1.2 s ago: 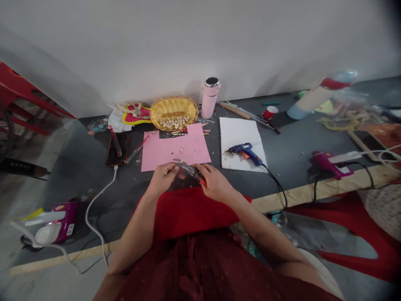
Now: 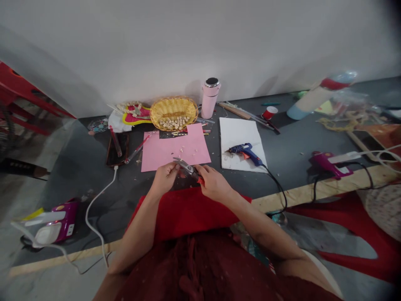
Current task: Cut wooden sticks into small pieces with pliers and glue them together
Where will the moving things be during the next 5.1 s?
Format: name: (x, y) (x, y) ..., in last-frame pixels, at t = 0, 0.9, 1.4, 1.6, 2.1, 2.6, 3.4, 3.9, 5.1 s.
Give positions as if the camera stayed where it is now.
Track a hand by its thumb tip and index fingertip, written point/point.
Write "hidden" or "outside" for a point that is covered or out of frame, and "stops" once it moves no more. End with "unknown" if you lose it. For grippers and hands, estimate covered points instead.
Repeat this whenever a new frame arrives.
red-handled cutting pliers: (190, 170) (191, 169) (191, 169) (191, 169) (190, 170) (193, 168) (193, 178) stops
long thin wooden stick: (175, 166) (175, 167) (174, 167) (174, 167) (173, 167) (168, 162) (169, 161) (173, 163) (174, 164)
left hand: (180, 166)/(183, 174) (180, 167)/(183, 174) (180, 165)/(183, 170) (180, 165)/(183, 171) (180, 165)/(183, 173) (171, 158)/(175, 162) (174, 160)/(177, 164) (177, 162)/(179, 168) (178, 164)/(179, 161)
right hand: (202, 181)/(194, 166) (203, 181)/(195, 165) (201, 180)/(193, 167) (202, 179)/(193, 164) (201, 180)/(193, 166) (199, 177)/(193, 166) (196, 150)/(192, 146) (191, 133)/(195, 129) (185, 160)/(183, 159)

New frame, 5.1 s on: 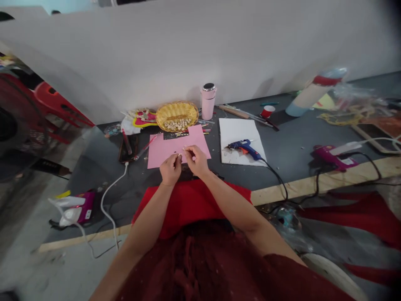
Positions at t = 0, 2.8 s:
left hand: (181, 158)/(182, 156) (213, 95)/(207, 86)
right hand: (186, 153)/(185, 153) (204, 108)/(210, 102)

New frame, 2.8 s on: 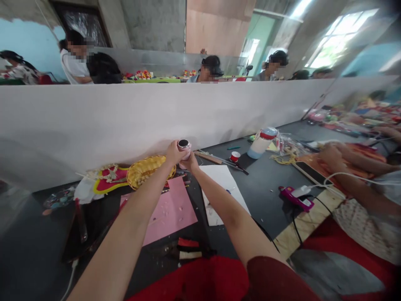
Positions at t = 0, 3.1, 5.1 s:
pink thermos bottle: (185, 158) outside (198, 150)
pink thermos lid with silver rim: (184, 145) (79, 300) (202, 140)
left hand: (188, 151)/(181, 142) outside/(71, 252) unknown
right hand: (181, 161)/(185, 154) outside/(177, 277) (194, 155)/(202, 149)

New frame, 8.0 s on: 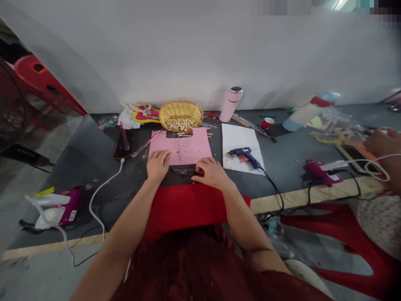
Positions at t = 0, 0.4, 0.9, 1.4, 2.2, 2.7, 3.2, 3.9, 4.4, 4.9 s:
long thin wooden stick: (172, 152) (173, 151) (178, 141) (177, 145) (183, 150) stops
left hand: (170, 154)/(171, 152) (170, 154)/(171, 152) (177, 142)/(180, 138) (175, 145)/(176, 143) (184, 148)/(185, 147) stops
right hand: (194, 178)/(199, 172) (196, 178)/(199, 176) (200, 155)/(197, 154) (191, 145)/(189, 146) (188, 149)/(191, 144) (188, 148)/(187, 146) (188, 148)/(186, 150) stops

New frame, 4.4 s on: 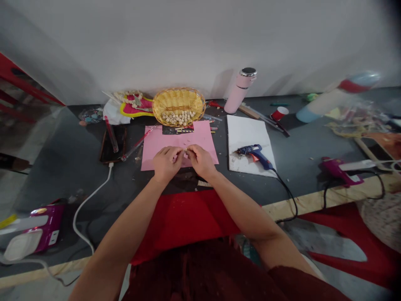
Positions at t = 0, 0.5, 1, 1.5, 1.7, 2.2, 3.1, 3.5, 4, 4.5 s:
long thin wooden stick: (182, 150) (182, 150) (181, 150) (180, 149) (179, 149) (179, 149) (174, 145) (176, 146) (177, 146) (180, 148)
left hand: (183, 153)/(183, 151) (183, 153)/(183, 151) (183, 152)/(183, 151) (183, 152)/(180, 148) (184, 152)/(180, 149) (185, 153)/(181, 149) (175, 148)/(177, 143) (175, 149)/(178, 144) (176, 150)/(179, 145) (180, 152)/(183, 147)
right hand: (188, 151)/(185, 152) (188, 152)/(185, 152) (188, 152)/(185, 152) (186, 153)/(185, 151) (187, 152)/(188, 153) (186, 154)/(190, 158) (208, 138)/(209, 143) (209, 150)/(204, 149) (203, 150)/(201, 151) (194, 147)/(193, 147)

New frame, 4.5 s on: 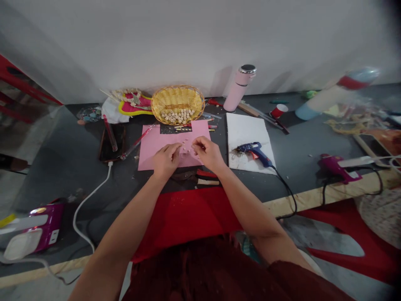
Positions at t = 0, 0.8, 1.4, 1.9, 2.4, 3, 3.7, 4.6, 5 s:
red-handled cutting pliers: (197, 176) (197, 176) (197, 176) (197, 176) (197, 176) (197, 176) (197, 176) (215, 147) (198, 147)
long thin wooden stick: (179, 146) (182, 149) (182, 149) (182, 149) (182, 150) (182, 150) (175, 149) (158, 141) (162, 142)
left hand: (179, 150)/(182, 145) (183, 151)/(185, 149) (183, 152)/(185, 149) (183, 152)/(184, 149) (182, 152)/(184, 150) (183, 152)/(184, 151) (177, 149)/(179, 147) (160, 140)/(163, 139) (165, 141)/(166, 139)
right hand: (193, 145)/(192, 146) (187, 150)/(191, 144) (186, 151)/(186, 153) (187, 151)/(186, 153) (187, 152)/(186, 153) (187, 151)/(186, 153) (197, 168)/(199, 168) (215, 148)/(212, 151) (193, 161)/(194, 155)

